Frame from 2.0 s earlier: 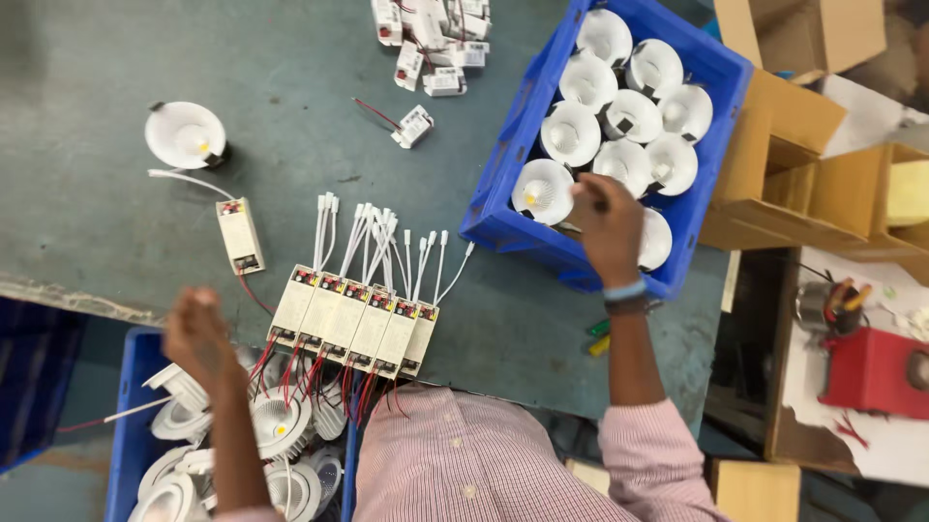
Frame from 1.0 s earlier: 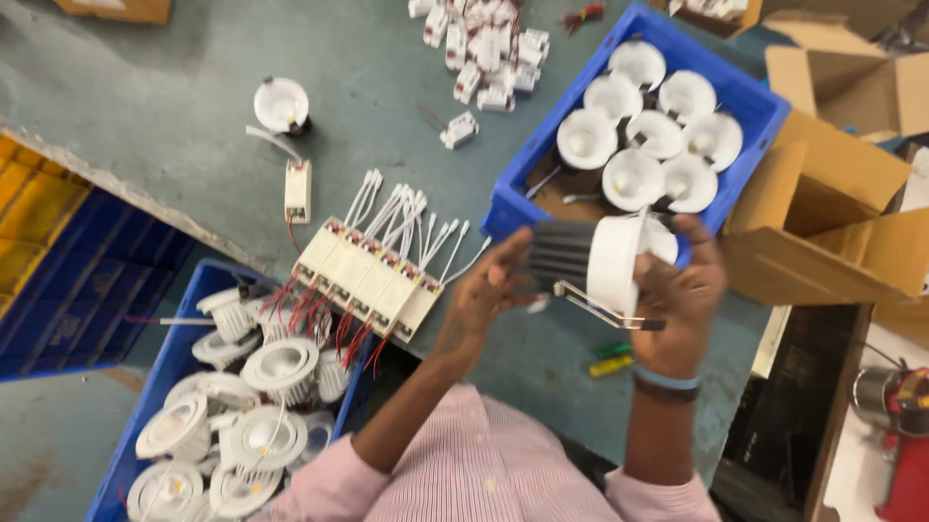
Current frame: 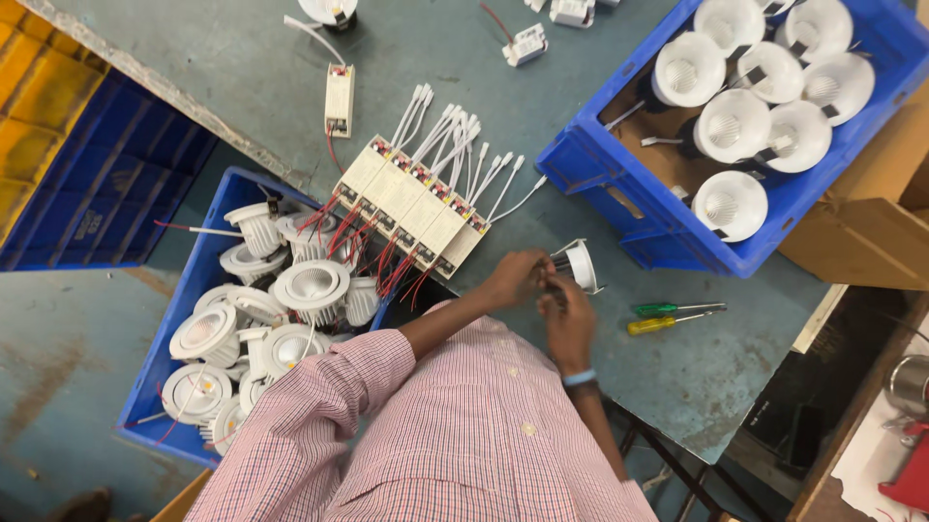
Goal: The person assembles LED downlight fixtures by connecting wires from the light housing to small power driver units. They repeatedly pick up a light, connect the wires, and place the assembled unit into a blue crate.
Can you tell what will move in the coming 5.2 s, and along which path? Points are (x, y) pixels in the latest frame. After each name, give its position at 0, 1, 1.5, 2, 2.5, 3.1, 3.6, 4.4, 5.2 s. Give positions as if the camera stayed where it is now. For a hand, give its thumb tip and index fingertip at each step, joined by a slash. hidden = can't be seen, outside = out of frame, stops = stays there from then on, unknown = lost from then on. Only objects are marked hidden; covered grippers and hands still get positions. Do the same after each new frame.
white downlight with black heat sink: (572, 267) (590, 263) (613, 274) (651, 319) (643, 320) (622, 318) (644, 283) (606, 290) (615, 295)
cream LED driver with wires: hidden hidden (384, 183) (514, 288) hidden hidden hidden hidden hidden
left hand: (546, 274)/(553, 269) (486, 94)/(485, 86) (378, 118)/(383, 114) (565, 254)/(584, 219) (581, 279)/(599, 247) (571, 287)/(591, 264) (560, 279)/(573, 260) (548, 275)/(562, 249) (582, 294)/(582, 264)
right hand: (546, 294)/(551, 279) (550, 268)/(543, 258) (646, 261)/(644, 258) (649, 284)/(664, 251) (646, 282)/(635, 256) (627, 293)/(623, 269) (610, 303)/(598, 261) (606, 281)/(598, 254) (610, 283)/(609, 261)

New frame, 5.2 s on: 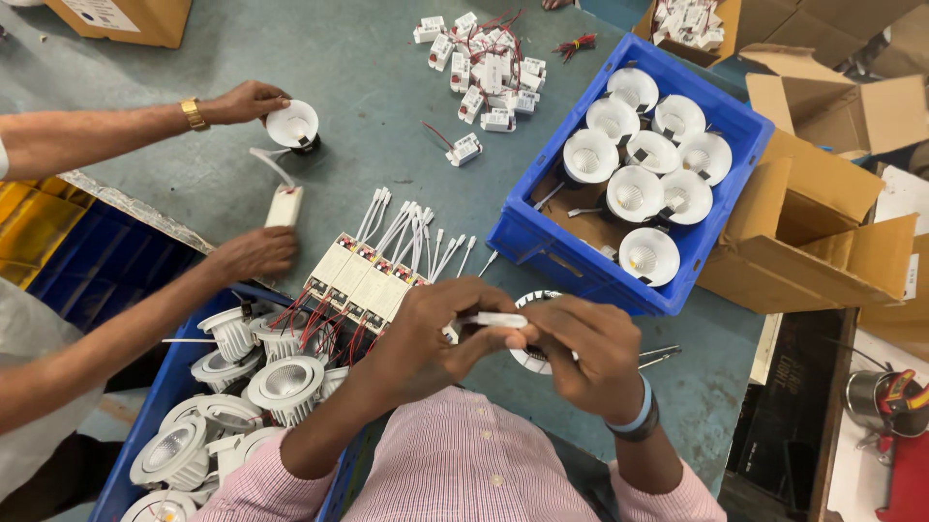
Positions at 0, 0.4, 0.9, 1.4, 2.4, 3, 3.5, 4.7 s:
white downlight with black heat sink: (537, 334) (470, 364) (447, 267) (344, 129) (266, 164) (273, 173) stops
white downlight with black heat sink: (589, 157) (589, 157) (589, 157) (589, 157) (589, 157) (572, 155) (578, 240) (549, 343)
left hand: (511, 337)/(508, 313) (486, 330)/(484, 331) (379, 302)/(384, 281) (280, 141)/(277, 140) (263, 232)/(242, 212) (318, 279)/(299, 259) (495, 316)/(482, 276) (466, 231)/(465, 224)
right hand: (534, 326)/(528, 308) (495, 371)/(490, 287) (449, 296)/(461, 239) (334, 146)/(333, 78) (294, 193)/(260, 164) (568, 182)/(569, 170) (585, 261)/(595, 254) (539, 321)/(541, 307)

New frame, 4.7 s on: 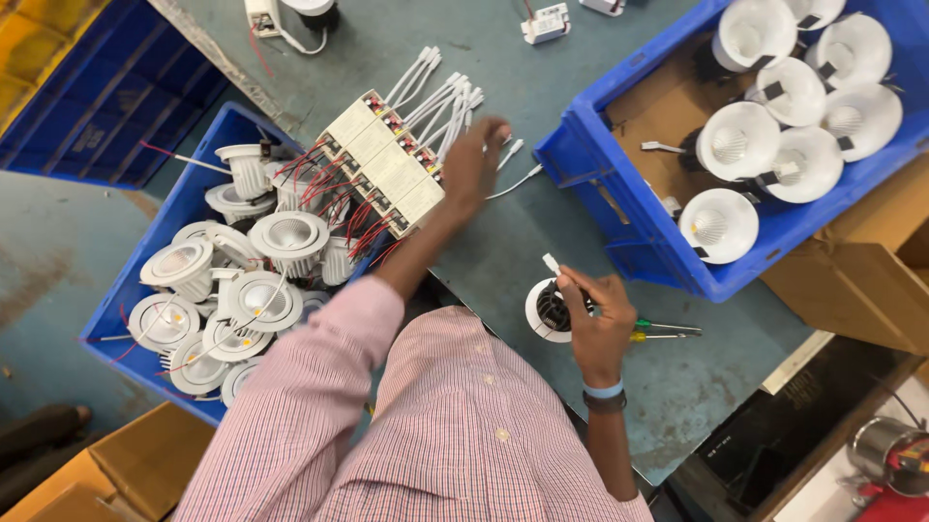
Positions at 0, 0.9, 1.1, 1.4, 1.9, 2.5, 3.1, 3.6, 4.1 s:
white downlight with black heat sink: (559, 309) (570, 325) (588, 308) (606, 315) (585, 351) (565, 369) (502, 359) (535, 334) (602, 305)
cream LED driver with wires: hidden hidden hidden hidden hidden hidden hidden (452, 283) (485, 270)
left hand: (513, 143)/(514, 134) (464, 223)/(486, 199) (495, 296)/(511, 259) (511, 318)/(526, 281) (509, 329)/(525, 302) (492, 316)/(506, 300) (476, 341)/(474, 344) (466, 338)/(484, 329) (507, 302)/(489, 286)
right hand: (557, 280)/(566, 265) (579, 302)/(580, 285) (562, 298)/(574, 273) (556, 318)/(563, 290) (558, 323)/(565, 336) (530, 311)/(534, 338) (501, 401)/(475, 330) (539, 370)/(508, 292) (592, 287)/(543, 299)

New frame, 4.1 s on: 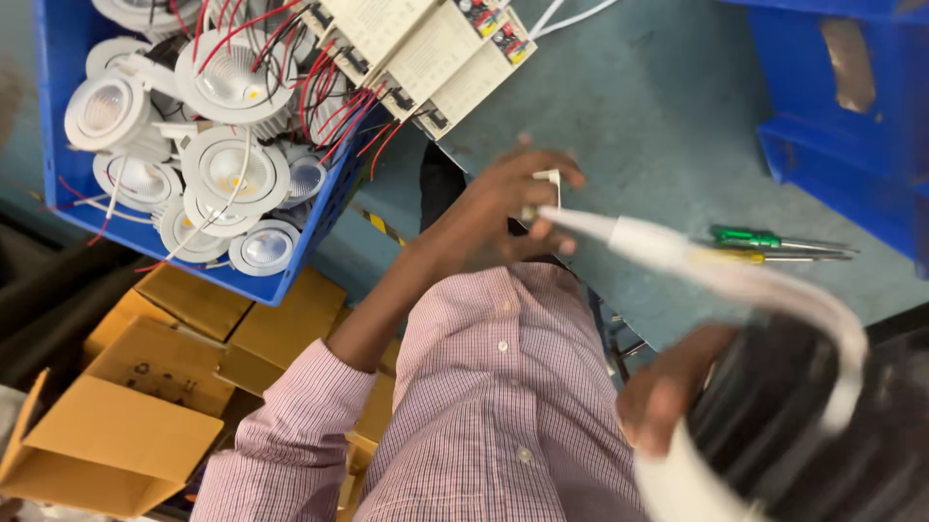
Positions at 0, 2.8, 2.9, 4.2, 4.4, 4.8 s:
white downlight with black heat sink: outside outside outside (669, 208) (675, 221) (675, 221)
cream LED driver with wires: (541, 194) hidden hidden outside outside hidden
cream LED driver with wires: hidden hidden hidden (376, 135) (394, 305) (396, 269)
right hand: (776, 379)/(659, 369) (633, 237)/(617, 192) (782, 213)/(820, 166) (634, 204)/(643, 193) (555, 228)/(552, 187) (591, 190)/(596, 165)

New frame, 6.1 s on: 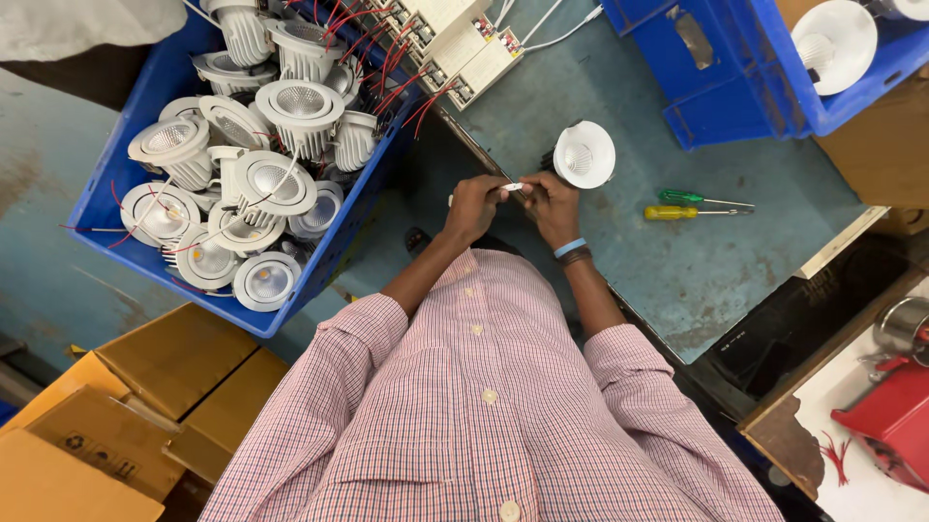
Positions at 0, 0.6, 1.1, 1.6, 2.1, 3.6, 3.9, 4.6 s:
white downlight with black heat sink: (584, 155) (582, 155) (567, 170) (532, 164) outside hidden hidden hidden
white downlight with black heat sink: (832, 46) (832, 46) (832, 46) (832, 46) (832, 46) (838, 83) (842, 49) (625, 143)
cream LED driver with wires: (451, 200) (460, 201) (447, 218) hidden hidden outside stops
left hand: (508, 191)/(514, 180) (515, 190)/(521, 181) (514, 194)/(517, 194) (492, 173)/(486, 165) outside outside (294, 47)/(300, 44) outside
right hand: (527, 179)/(518, 174) (522, 179)/(519, 176) (538, 200)/(554, 170) (507, 192)/(541, 179) outside (793, 96)/(832, 98) (729, 108)/(790, 95) (588, 156)/(617, 146)

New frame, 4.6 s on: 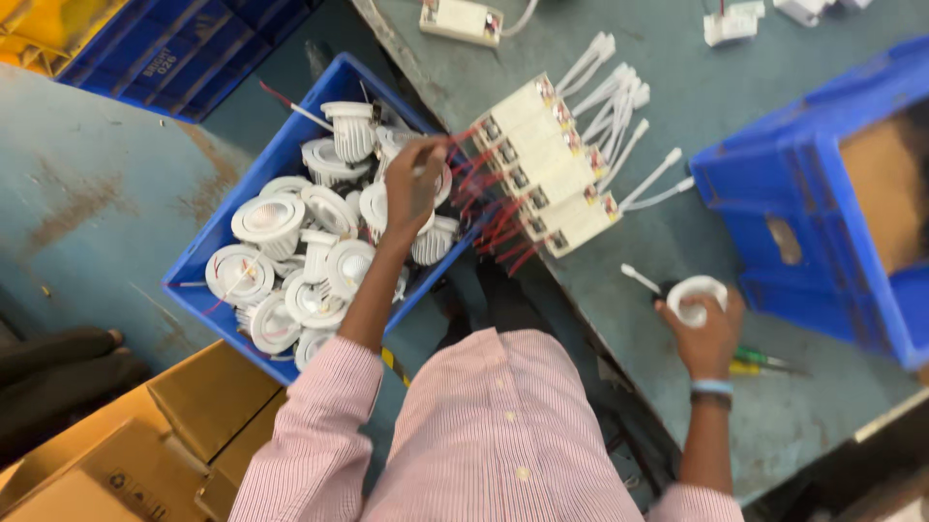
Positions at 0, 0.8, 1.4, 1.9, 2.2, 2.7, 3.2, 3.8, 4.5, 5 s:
white downlight with black heat sink: (695, 302) (696, 336) (693, 306) (689, 304) (689, 304) (696, 310) (692, 305) (691, 297) (643, 289) outside
cream LED driver with wires: hidden hidden hidden hidden hidden (514, 288) hidden hidden (557, 299) (498, 190)
left hand: (442, 150)/(443, 141) (479, 88)/(491, 51) (441, 138)/(437, 122) (615, 224)/(621, 205) (675, 155)/(683, 129) (609, 299)/(610, 293) (598, 296)/(597, 297) (601, 294)/(601, 295) (618, 334)/(611, 330) (479, 116)/(452, 114)
right hand: (658, 307)/(687, 304) (660, 343)/(686, 336) (650, 313)/(685, 305) (606, 281)/(616, 266) (620, 277)/(625, 273) (626, 286)/(625, 273) (621, 297)/(617, 282) (617, 298)/(614, 281) (639, 311)/(658, 291) (667, 32)/(713, 9)

